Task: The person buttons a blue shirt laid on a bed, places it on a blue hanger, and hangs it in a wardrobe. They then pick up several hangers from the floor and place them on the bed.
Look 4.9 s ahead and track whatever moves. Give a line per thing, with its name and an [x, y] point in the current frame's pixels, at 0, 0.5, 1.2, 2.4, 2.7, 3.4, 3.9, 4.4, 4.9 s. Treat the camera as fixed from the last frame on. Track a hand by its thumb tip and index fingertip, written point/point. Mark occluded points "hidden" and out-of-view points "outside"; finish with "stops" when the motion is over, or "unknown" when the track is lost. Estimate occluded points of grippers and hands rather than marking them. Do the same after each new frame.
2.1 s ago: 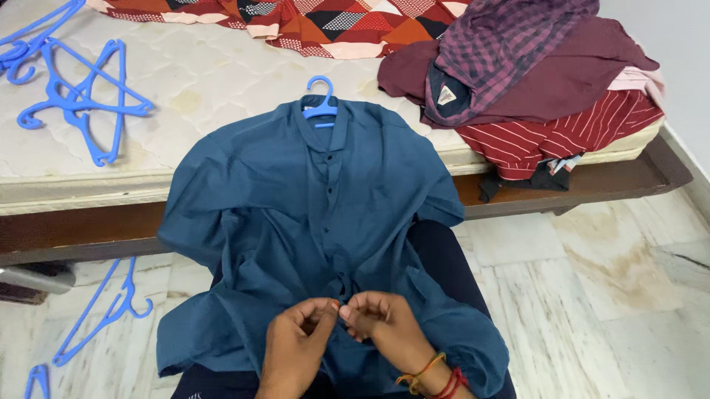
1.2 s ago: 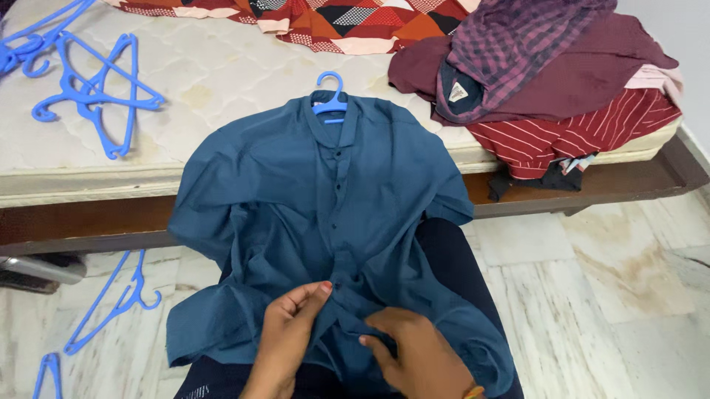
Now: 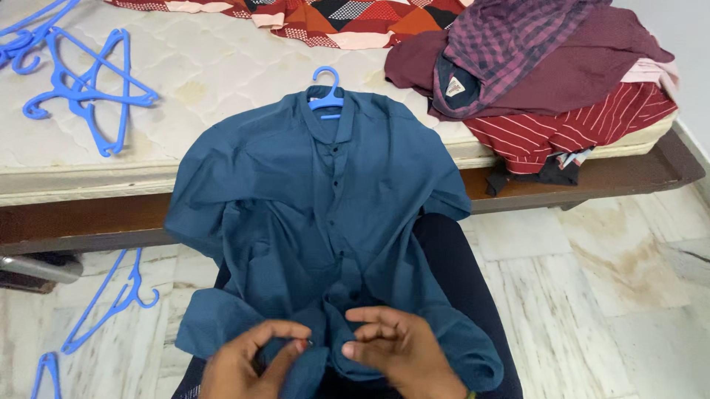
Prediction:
left hand: [303, 341]/[298, 330] [330, 346]/[320, 346] [336, 338]/[333, 333] [331, 321]/[332, 327] [339, 324]/[341, 325] [317, 330]/[315, 300] [292, 332]/[284, 321] [293, 311]/[291, 302] [290, 219]/[290, 213]
right hand: [350, 351]/[349, 318] [342, 345]/[344, 310] [347, 343]/[352, 305] [342, 337]/[371, 284] [354, 331]/[362, 292] [371, 348]/[381, 313] [441, 341]/[443, 329] [448, 334]/[444, 305] [362, 233]/[366, 215]

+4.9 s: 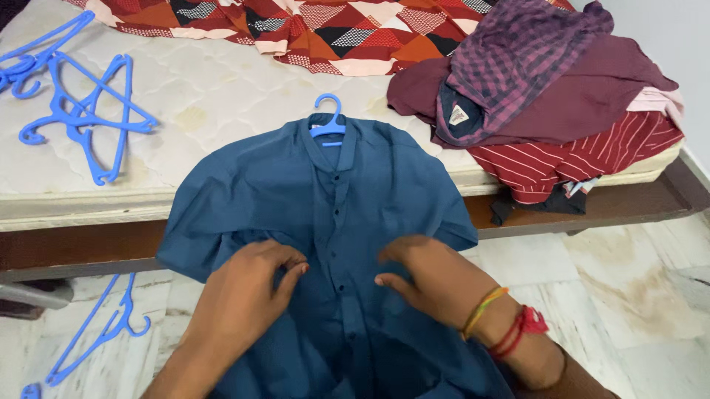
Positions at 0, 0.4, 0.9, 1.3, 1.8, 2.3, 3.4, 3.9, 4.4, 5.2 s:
blue button-up shirt: [331, 255] [331, 255] [331, 255] [325, 242] [324, 243] [328, 242] [335, 242] [347, 247] [355, 247] [402, 225]
blue plastic hanger: [328, 127] [328, 127] [328, 127] [328, 127] [328, 127] [330, 116] [343, 113] [370, 116] [404, 113] [516, 98]
left hand: [302, 270]/[302, 261] [287, 222]/[289, 217] [275, 161]/[272, 132] [279, 148]/[267, 112] [276, 142]/[265, 120] [280, 153]/[265, 118] [275, 154]/[247, 129] [293, 155]/[277, 120] [323, 152]/[314, 116] [416, 120]/[423, 80]
right hand: [379, 284]/[382, 263] [366, 218]/[369, 209] [372, 153]/[372, 140] [378, 147]/[385, 99] [377, 130]/[386, 119] [389, 130]/[397, 124] [400, 160]/[421, 137] [431, 174]/[459, 156] [465, 179]/[499, 170] [577, 194]/[620, 198]

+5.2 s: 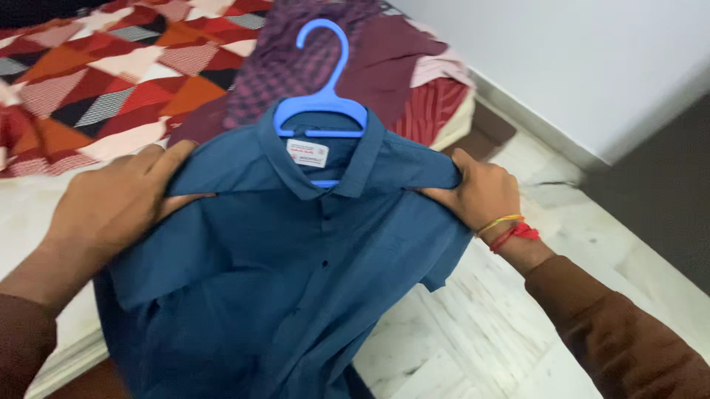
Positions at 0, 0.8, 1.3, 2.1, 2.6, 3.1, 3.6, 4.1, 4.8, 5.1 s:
blue button-up shirt: [294, 266] [387, 202] [470, 144] [605, 96] [604, 25] outside outside outside outside outside
blue plastic hanger: [322, 102] [472, 51] outside outside outside hidden hidden hidden hidden hidden
left hand: [201, 199]/[183, 145] [310, 118]/[317, 59] [404, 37]/outside outside outside outside unknown
right hand: [417, 190]/[454, 175] [521, 177]/[570, 181] [639, 135]/[700, 152] outside outside outside unknown

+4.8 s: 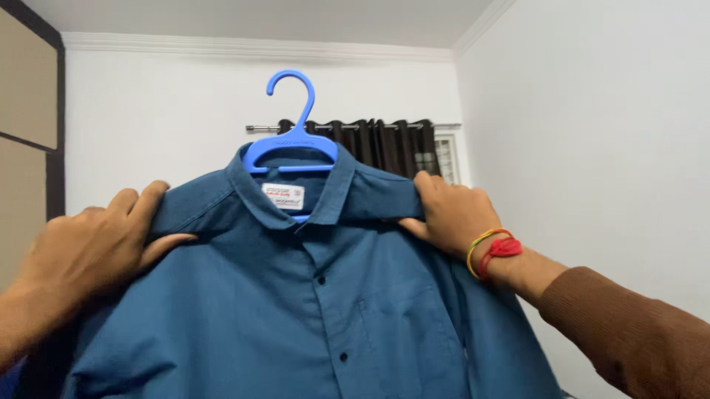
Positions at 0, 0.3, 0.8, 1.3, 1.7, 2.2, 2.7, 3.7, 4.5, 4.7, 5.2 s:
blue button-up shirt: [305, 299] [232, 310] [169, 314] [46, 315] outside outside hidden hidden hidden hidden hidden
blue plastic hanger: [294, 139] [223, 154] [154, 162] [44, 127] outside outside hidden hidden hidden hidden hidden
left hand: [185, 243]/[150, 185] [90, 265]/[50, 211] outside outside outside unknown
right hand: [398, 221]/[427, 193] [331, 235]/[366, 207] [276, 230]/[307, 200] [201, 214]/[241, 181] [98, 214]/[148, 175] outside outside unknown

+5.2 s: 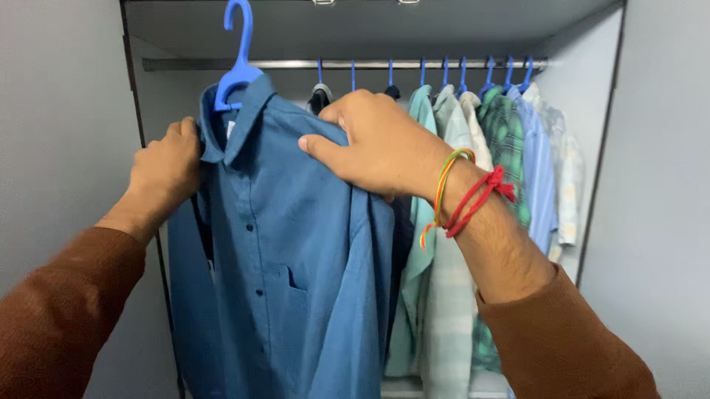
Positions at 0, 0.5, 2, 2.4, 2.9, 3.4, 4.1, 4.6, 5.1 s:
blue button-up shirt: [283, 249] [267, 244] [247, 215] [250, 214] [248, 210] [233, 204] [214, 218] stops
blue plastic hanger: [240, 75] [238, 89] [213, 69] [215, 75] [222, 69] [225, 73] [225, 73] hidden hidden
left hand: [200, 164]/[188, 128] [201, 168]/[202, 129] [219, 134]/[218, 130] [221, 138]/[219, 138] [225, 138]/[224, 130] [233, 140]/[220, 135] [212, 104]/[217, 113] unknown
right hand: [304, 140]/[329, 153] [279, 136]/[301, 136] [222, 84]/[237, 86] [220, 90]/[234, 89] [210, 101]/[224, 92] [194, 112]/[222, 120] [274, 122]/[304, 125] [317, 164]/[341, 167] [357, 201]/[374, 195]

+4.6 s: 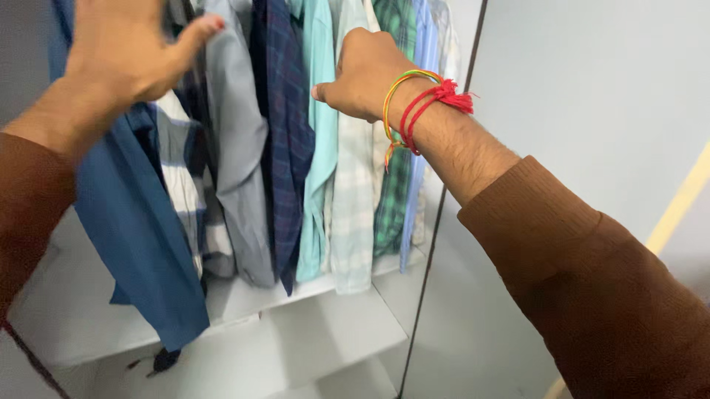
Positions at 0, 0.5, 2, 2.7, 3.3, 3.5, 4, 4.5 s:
right hand: [317, 92]/[355, 96] [362, 140]/[380, 128] [332, 176]/[341, 185] [393, 332]/[396, 337] [379, 374]/[376, 381] [375, 395]/outside outside outside

